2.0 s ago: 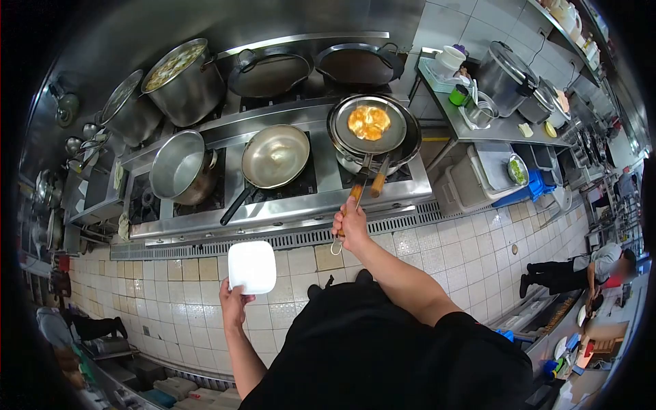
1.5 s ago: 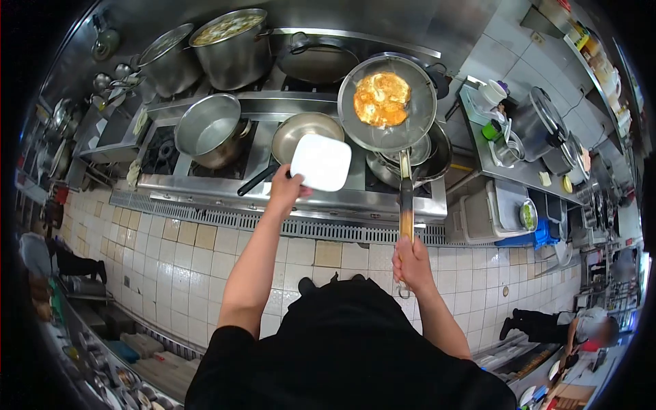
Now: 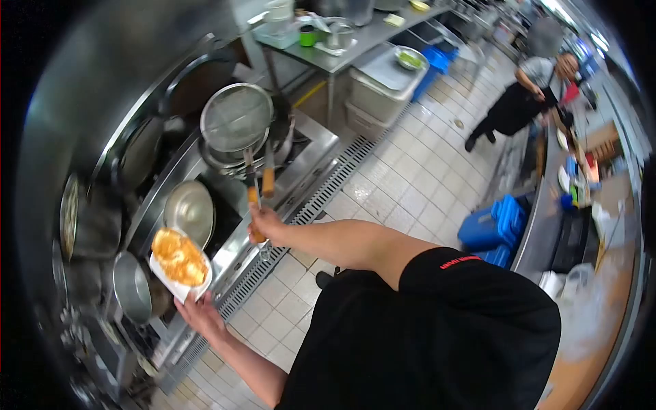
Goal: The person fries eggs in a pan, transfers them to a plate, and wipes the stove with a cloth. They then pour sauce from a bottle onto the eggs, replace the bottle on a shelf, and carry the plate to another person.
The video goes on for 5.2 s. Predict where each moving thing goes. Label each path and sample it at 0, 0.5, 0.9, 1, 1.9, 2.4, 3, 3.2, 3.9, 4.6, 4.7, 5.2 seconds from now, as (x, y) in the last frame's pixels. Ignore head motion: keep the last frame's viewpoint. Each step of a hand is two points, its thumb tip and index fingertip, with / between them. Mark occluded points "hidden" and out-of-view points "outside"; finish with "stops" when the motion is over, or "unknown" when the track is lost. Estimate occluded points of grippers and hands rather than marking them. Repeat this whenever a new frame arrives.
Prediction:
white square plate: (181, 271) (231, 174) (362, 86) (379, 72) (460, 34) (488, 32) (490, 29) (481, 21) (504, 30) (552, 81) (553, 84) (555, 79)
fried eggs: (178, 257) (231, 165) (362, 83) (380, 70) (461, 35) (489, 33) (491, 30) (481, 21) (505, 31) (553, 83) (554, 86) (555, 81)
black wristwatch: hidden (533, 104) (533, 104) (533, 104) (524, 51) (518, 32) (520, 19) (523, 29) (534, 57) (539, 80) (539, 79) (543, 55)
left hand: (187, 294)/(177, 287) (221, 218)/(205, 212) (337, 112)/(319, 107) (352, 94)/(339, 89) (438, 38)/(435, 36) (474, 37)/(472, 35) (480, 34)/(477, 33) (472, 26)/(467, 24) (494, 29)/(493, 29) (546, 80)/(546, 81) (548, 84)/(548, 85) (541, 62)/(538, 63)
right hand: (250, 203)/(250, 215) (301, 225)/(300, 228) (494, 158)/(489, 158) (536, 143)/(528, 143) (495, 192)/(493, 199) (515, 54)/(513, 54) (521, 39)/(519, 39) (519, 43)/(518, 43) (531, 68)/(529, 68) (537, 82)/(536, 83) (538, 81)/(537, 82) (540, 65)/(539, 65)

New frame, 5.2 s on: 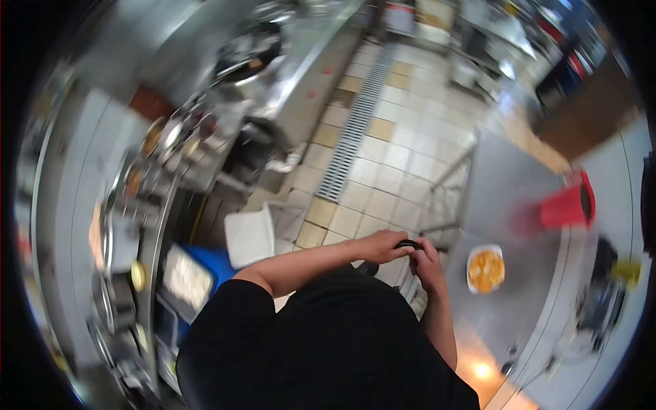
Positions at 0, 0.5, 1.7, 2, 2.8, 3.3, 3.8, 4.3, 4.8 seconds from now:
black wristwatch: (408, 244) (298, 239) hidden hidden hidden hidden hidden hidden hidden
large red sauce bottle: hidden hidden hidden hidden hidden hidden hidden (69, 331) (156, 343)
small white bottle cap: hidden hidden hidden hidden hidden hidden hidden (59, 314) (136, 311)
left hand: (411, 251)/(404, 246) (305, 233)/(306, 237) (207, 329)/(210, 330) (198, 330)/(202, 331) (46, 298)/(42, 298) unknown
right hand: (411, 253)/(409, 252) (313, 255)/(307, 243) (142, 262)/(145, 262) (69, 260)/(70, 260) unknown

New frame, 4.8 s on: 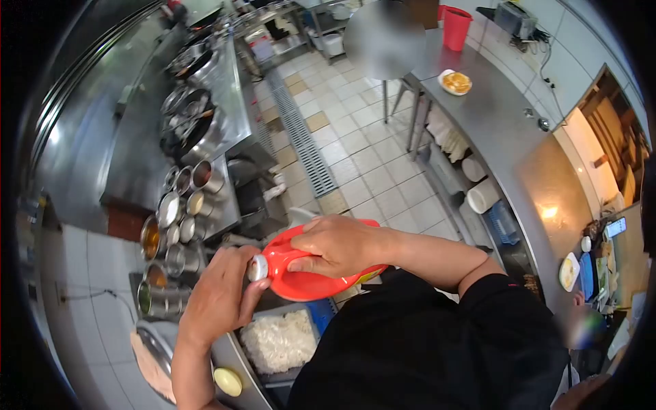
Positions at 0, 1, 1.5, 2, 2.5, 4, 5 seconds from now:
large red sauce bottle: (320, 266) (475, 111) (485, 102) (486, 95) (487, 94) (483, 95) (494, 102)
small white bottle cap: (256, 268) (356, 72) (332, 91) (336, 97) (334, 99) (332, 106) (330, 106)
left hand: (266, 283)/(255, 257) (354, 65)/(354, 73) (328, 85)/(332, 91) (331, 90)/(337, 96) (328, 93)/(334, 100) (327, 101)/(332, 107) (326, 100)/(331, 107)
right hand: (295, 272)/(314, 256) (472, 81)/(479, 94) (471, 79)/(481, 90) (467, 73)/(480, 82) (466, 72)/(479, 80) (458, 75)/(473, 82) (472, 77)/(486, 84)

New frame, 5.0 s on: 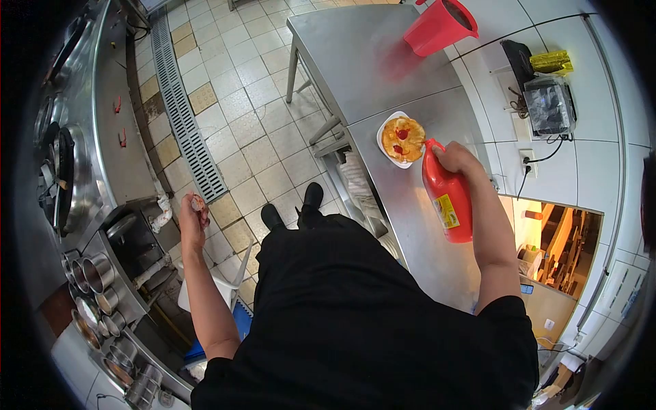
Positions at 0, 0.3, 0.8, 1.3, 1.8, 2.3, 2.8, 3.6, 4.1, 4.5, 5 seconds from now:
large red sauce bottle: (447, 193) (448, 189) (445, 198) (435, 187) (436, 187) (429, 179) (424, 184) (274, 336) outside hidden hidden
small white bottle cap: (197, 203) (198, 201) (203, 200) (201, 206) (200, 207) (210, 201) (256, 252) (265, 403) outside hidden hidden
left hand: (190, 192)/(198, 202) (192, 190)/(199, 200) (195, 189)/(203, 199) (192, 196)/(202, 206) (191, 198)/(201, 204) (208, 202)/(213, 199) (258, 258)/(252, 242) (272, 403)/(259, 403) outside outside outside
right hand: (435, 146)/(449, 156) (436, 144)/(450, 154) (429, 152)/(445, 160) (415, 141)/(430, 152) (427, 143)/(439, 157) (465, 155)/(454, 168) (448, 176)/(441, 186) (275, 375)/(274, 365) outside unknown

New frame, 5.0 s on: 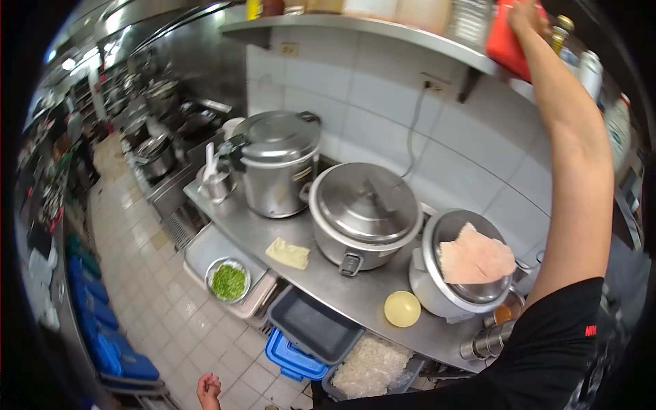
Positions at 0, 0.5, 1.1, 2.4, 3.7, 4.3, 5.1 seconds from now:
large red sauce bottle: (512, 41) (569, 97) hidden hidden hidden hidden hidden
left hand: (212, 384)/(210, 375) (233, 394)/(228, 386) (301, 391)/(306, 386) outside unknown
right hand: outside (457, 174)/(472, 156) outside unknown

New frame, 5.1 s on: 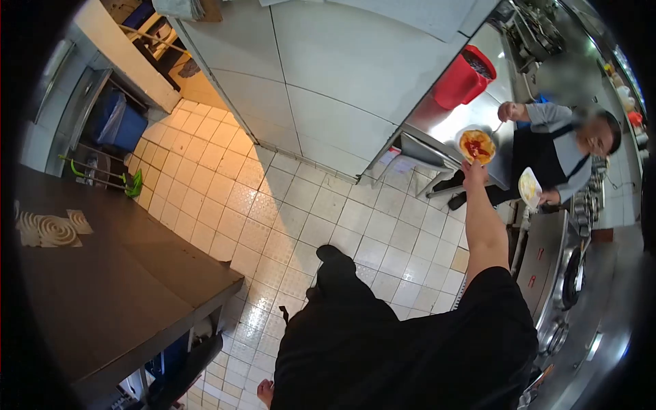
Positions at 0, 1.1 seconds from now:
left hand: (263, 380)/(263, 378) outside
right hand: (475, 158)/(476, 157) (196, 348)/(198, 343)

